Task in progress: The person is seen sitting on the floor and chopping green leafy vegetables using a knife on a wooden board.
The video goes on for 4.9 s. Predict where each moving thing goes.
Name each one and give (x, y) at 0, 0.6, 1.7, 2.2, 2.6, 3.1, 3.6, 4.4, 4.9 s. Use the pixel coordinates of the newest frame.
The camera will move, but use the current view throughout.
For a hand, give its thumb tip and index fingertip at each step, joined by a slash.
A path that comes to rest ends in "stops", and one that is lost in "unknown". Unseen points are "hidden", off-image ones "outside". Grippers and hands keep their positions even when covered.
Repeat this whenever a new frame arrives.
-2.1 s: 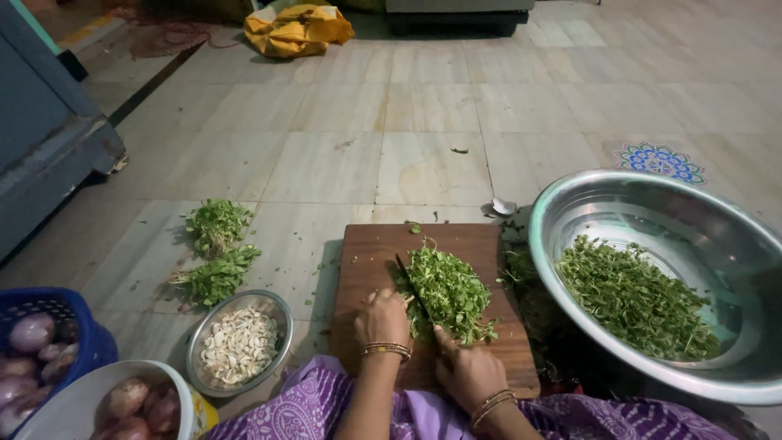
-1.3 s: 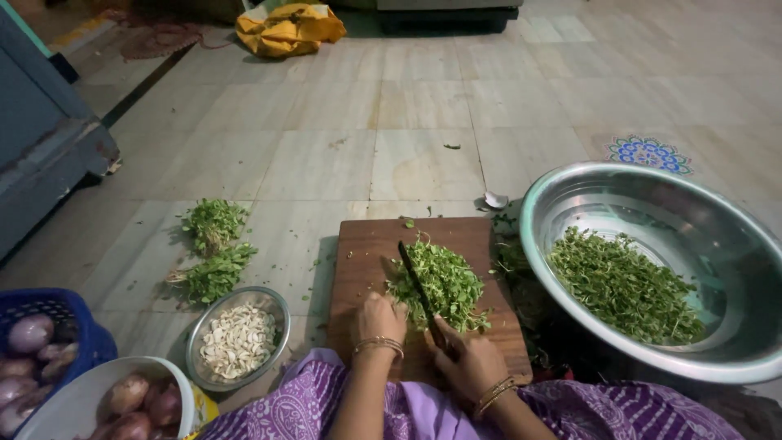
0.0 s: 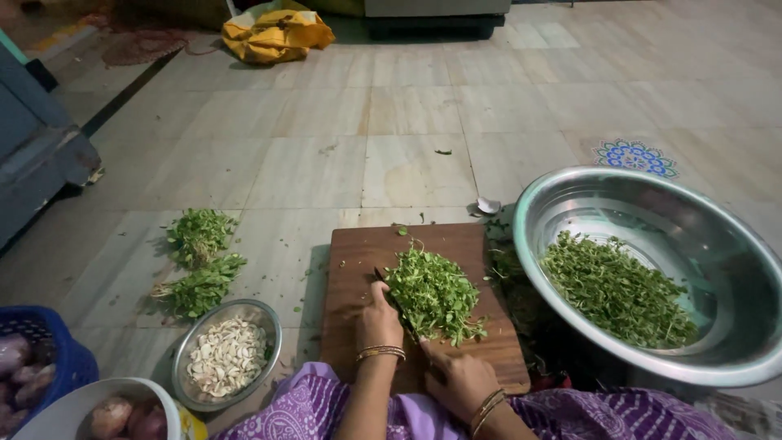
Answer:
knife with dark blade and wooden handle: (407, 324) (431, 307) (427, 306) (433, 307) (418, 320) (414, 326) (455, 302) (473, 296) (431, 312)
left hand: (388, 308)/(383, 288) (397, 281)/(395, 281) (395, 304)/(395, 306) (388, 309)/(389, 310) (389, 302)/(387, 305) (394, 310)/(394, 309) (411, 306)/(425, 289) (427, 287)/(422, 286) (413, 301)/(413, 302)
right hand: (427, 377)/(418, 336) (444, 359)/(446, 320) (431, 355)/(432, 315) (440, 358)/(441, 319) (436, 371)/(428, 332) (429, 380)/(423, 338) (461, 350)/(466, 308) (475, 336)/(486, 296) (447, 362)/(443, 324)

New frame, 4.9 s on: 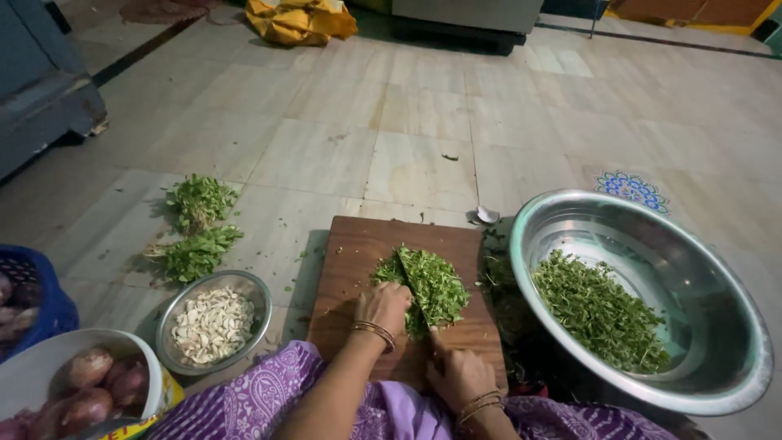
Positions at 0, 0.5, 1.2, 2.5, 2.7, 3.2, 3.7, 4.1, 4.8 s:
knife with dark blade and wooden handle: (422, 313) (430, 311) (417, 319) (416, 323) (419, 314) (408, 324) (460, 309) (441, 304) (466, 296)
left hand: (405, 300)/(405, 301) (396, 300)/(394, 285) (391, 302)/(391, 303) (394, 300)/(393, 293) (385, 303)/(387, 271) (392, 302)/(395, 283) (436, 316)/(442, 292) (419, 293)/(421, 290) (439, 287)/(435, 267)
right hand: (430, 365)/(431, 327) (435, 360)/(442, 317) (424, 372)/(425, 334) (422, 375)/(423, 337) (423, 368)/(429, 324) (417, 378)/(418, 337) (457, 357)/(468, 319) (445, 357)/(451, 316) (459, 338)/(474, 307)

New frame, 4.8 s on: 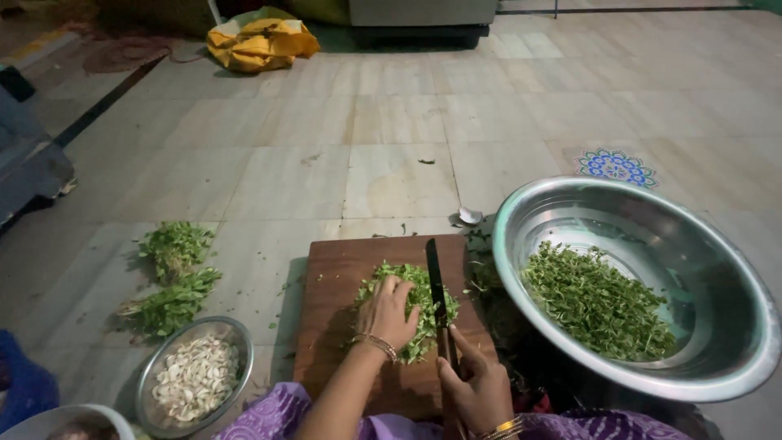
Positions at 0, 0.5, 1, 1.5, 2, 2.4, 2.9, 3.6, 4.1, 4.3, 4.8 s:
knife with dark blade and wooden handle: (441, 320) (432, 323) (411, 333) (426, 343) (456, 319) (485, 311) (497, 334) stops
pile of chopped leafy greens: (409, 304) (415, 313) (413, 312) (396, 318) (396, 318) (396, 318) (396, 318) (396, 318) (402, 310) stops
left hand: (417, 309)/(411, 288) (410, 306)/(408, 298) (388, 314)/(392, 314) (382, 368)/(424, 324) (366, 327)/(356, 315) (347, 326)/(327, 299) (363, 313)/(353, 287) (327, 305)/(297, 286) (319, 329)/(314, 301) (320, 329)/(314, 304) (321, 324)/(317, 310)
right hand: (441, 364)/(453, 327) (432, 372)/(446, 330) (416, 386)/(418, 346) (432, 374)/(433, 348) (453, 372)/(466, 337) (488, 353)/(498, 337) (418, 380)/(417, 361) (406, 391)/(401, 367) (358, 382)/(339, 358) (373, 333)/(362, 311) (379, 326)/(385, 295)

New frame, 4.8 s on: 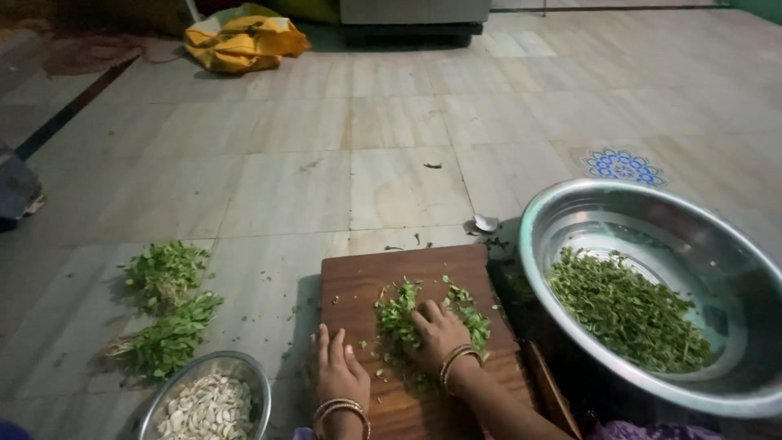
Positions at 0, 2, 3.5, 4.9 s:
pile of chopped leafy greens: (430, 323) (438, 347) (449, 386) (413, 345)
left hand: (346, 347)/(339, 331) (328, 354)/(319, 352) (353, 348)/(330, 322) (369, 346)/(367, 323)
right hand: (409, 346)/(411, 312) (485, 337)/(481, 304) (380, 379)/(357, 344) (429, 386)/(419, 344)

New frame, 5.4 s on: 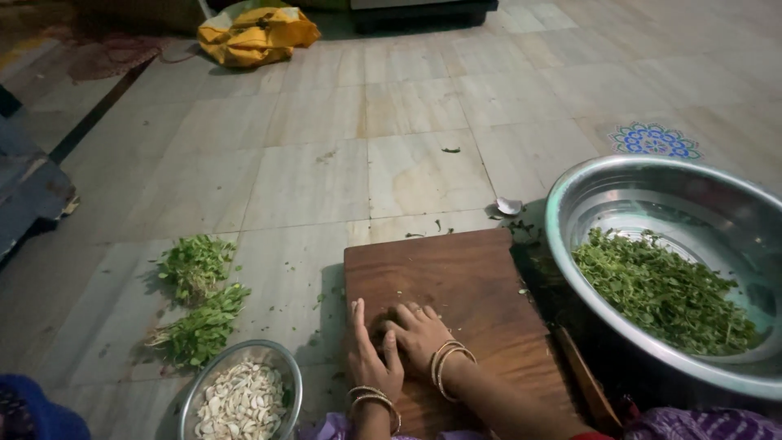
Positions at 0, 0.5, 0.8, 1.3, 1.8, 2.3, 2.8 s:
pile of chopped leafy greens: (393, 332) (492, 278) (677, 252) (629, 268) hidden hidden hidden
left hand: (388, 327)/(358, 298) (384, 329)/(359, 301) (374, 324)/(352, 305) stops
right hand: (392, 349)/(383, 320) (479, 268)/(484, 276) (653, 236)/(655, 250) (643, 240)/(629, 236) (397, 351)/(412, 294) (448, 346)/(439, 339) (448, 407)/(438, 330)

